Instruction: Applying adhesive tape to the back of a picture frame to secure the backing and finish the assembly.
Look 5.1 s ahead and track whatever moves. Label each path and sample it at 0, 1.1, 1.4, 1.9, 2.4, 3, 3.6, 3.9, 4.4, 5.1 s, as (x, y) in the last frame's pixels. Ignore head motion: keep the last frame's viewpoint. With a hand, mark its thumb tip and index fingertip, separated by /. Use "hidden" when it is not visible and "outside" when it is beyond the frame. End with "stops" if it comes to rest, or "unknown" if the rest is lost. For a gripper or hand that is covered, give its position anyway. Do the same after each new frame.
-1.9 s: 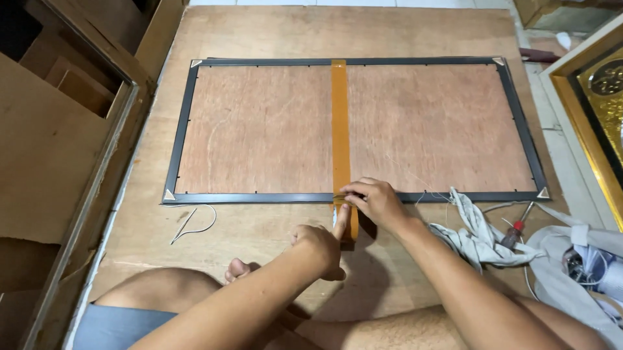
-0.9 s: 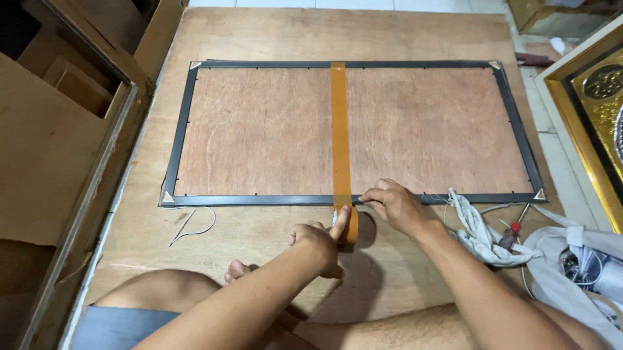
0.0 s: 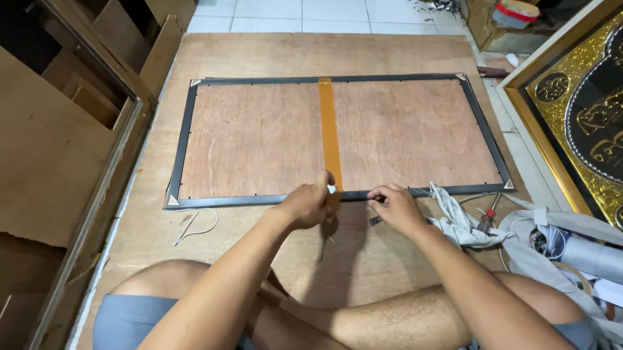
brown packing tape roll: (330, 197) (302, 167) (286, 163) (322, 166) (319, 173) (320, 175) (322, 175) stops
white cloth rag: (460, 224) (460, 224) (460, 224) (460, 224) (460, 224) (460, 224) (460, 224) (453, 225) (509, 247) (444, 256)
left hand: (327, 210)/(329, 188) (294, 174)/(305, 156) (275, 171)/(280, 151) (326, 176)/(323, 159) (323, 181)/(318, 162) (325, 184)/(319, 165) (328, 183)/(322, 165) (332, 182)/(326, 166) (330, 184)/(324, 166) (329, 187)/(324, 169)
right hand: (372, 205)/(369, 197) (403, 160)/(403, 152) (496, 152)/(498, 153) (518, 174)/(518, 175) (509, 172)/(507, 179) (508, 171)/(506, 178) (508, 164)/(514, 174) (447, 217)/(452, 208) (538, 252)/(528, 261) (442, 264)/(441, 252)

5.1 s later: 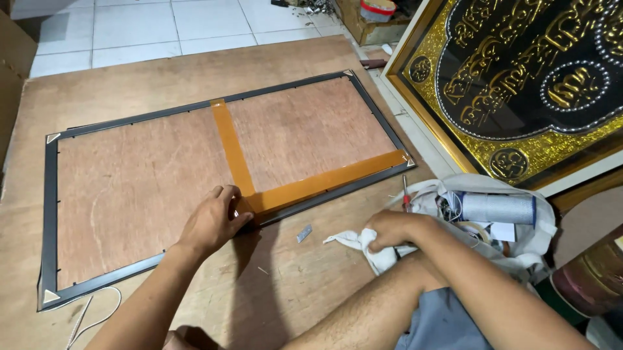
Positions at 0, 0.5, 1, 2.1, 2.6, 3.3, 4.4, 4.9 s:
brown packing tape roll: (239, 208) (243, 208) (247, 212) (251, 209) (253, 201) (259, 199) (257, 210) (181, 225)
white cloth rag: (372, 248) (391, 231) (332, 187) (359, 192) (372, 183) (405, 165) (287, 214) (277, 209)
left hand: (246, 217)/(235, 199) (249, 220)/(236, 206) (251, 215)/(241, 206) (256, 218)/(245, 202) (256, 217)/(246, 201) (259, 209)/(252, 198) (261, 215)/(248, 201) (169, 229)/(183, 204)
right hand: (374, 253)/(371, 241) (358, 206)/(366, 211) (331, 194)/(324, 181) (348, 175)/(348, 171) (369, 174)/(364, 168) (404, 152)/(398, 150) (286, 204)/(287, 195) (273, 206)/(271, 200)

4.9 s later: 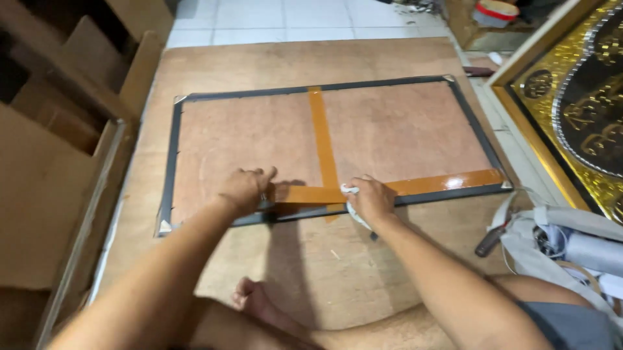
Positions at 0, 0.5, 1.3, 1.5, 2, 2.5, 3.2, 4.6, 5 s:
brown packing tape roll: (267, 194) (117, 203) (147, 217) (150, 217) (139, 221) (101, 215) (78, 224) (86, 218) (93, 220)
white cloth rag: (352, 202) (357, 203) (357, 199) (323, 193) (176, 218) (375, 192) (152, 223) (162, 213) (364, 187)
left hand: (256, 195)/(272, 176) (100, 212)/(114, 185) (143, 223)/(140, 203) (143, 221)/(142, 200) (144, 220)/(131, 196) (127, 211)/(71, 211) (90, 215)/(59, 223) (100, 210)/(71, 218) (108, 214)/(73, 220)
right hand: (349, 199)/(349, 192) (350, 198)/(350, 190) (351, 194)/(350, 186) (320, 200)/(316, 190) (176, 223)/(171, 213) (368, 183)/(366, 175) (144, 224)/(141, 218) (163, 220)/(159, 218) (364, 196)/(358, 188)

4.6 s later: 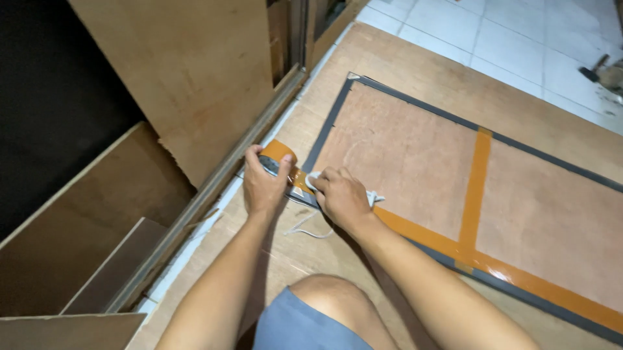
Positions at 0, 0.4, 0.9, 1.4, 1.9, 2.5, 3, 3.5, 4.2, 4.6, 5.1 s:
brown packing tape roll: (275, 158) (277, 162) (274, 164) (279, 164) (290, 169) (284, 170) (274, 166) (269, 163) stops
small cutter blade: (492, 317) (492, 317) (492, 317) (492, 317) (490, 321) (487, 325) (344, 195) (291, 185) (289, 184) (298, 172) (366, 214)
white cloth rag: (316, 184) (507, 272) (396, 231) (324, 202) (415, 302) stops
left hand: (291, 159)/(263, 151) (290, 164)/(262, 153) (286, 164)/(258, 154) (291, 165)/(263, 156) (298, 168)/(273, 158) (291, 168)/(268, 160) (287, 166)/(259, 152) (283, 163)/(255, 151) (277, 161)/(251, 152) stops
right hand: (321, 193)/(316, 188) (507, 282)/(503, 270) (403, 242)/(394, 226) (328, 213)/(324, 205) (481, 310)/(487, 302) (481, 311)/(483, 312) (350, 199)/(345, 190) (298, 186)/(294, 183) (288, 185)/(290, 183) (295, 172)/(298, 171) (367, 215)/(373, 215)

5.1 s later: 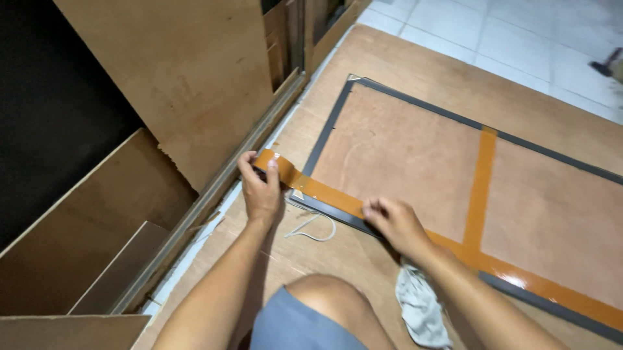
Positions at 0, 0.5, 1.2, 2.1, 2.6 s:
brown packing tape roll: (267, 166) (337, 150) (503, 337) outside outside
small cutter blade: (364, 216) (494, 344) (519, 348) outside outside
left hand: (274, 163)/(255, 154) (350, 143)/(325, 127) outside/(483, 320) outside outside
right hand: (365, 217)/(371, 217) (495, 345)/(490, 335) outside/(525, 344) outside outside

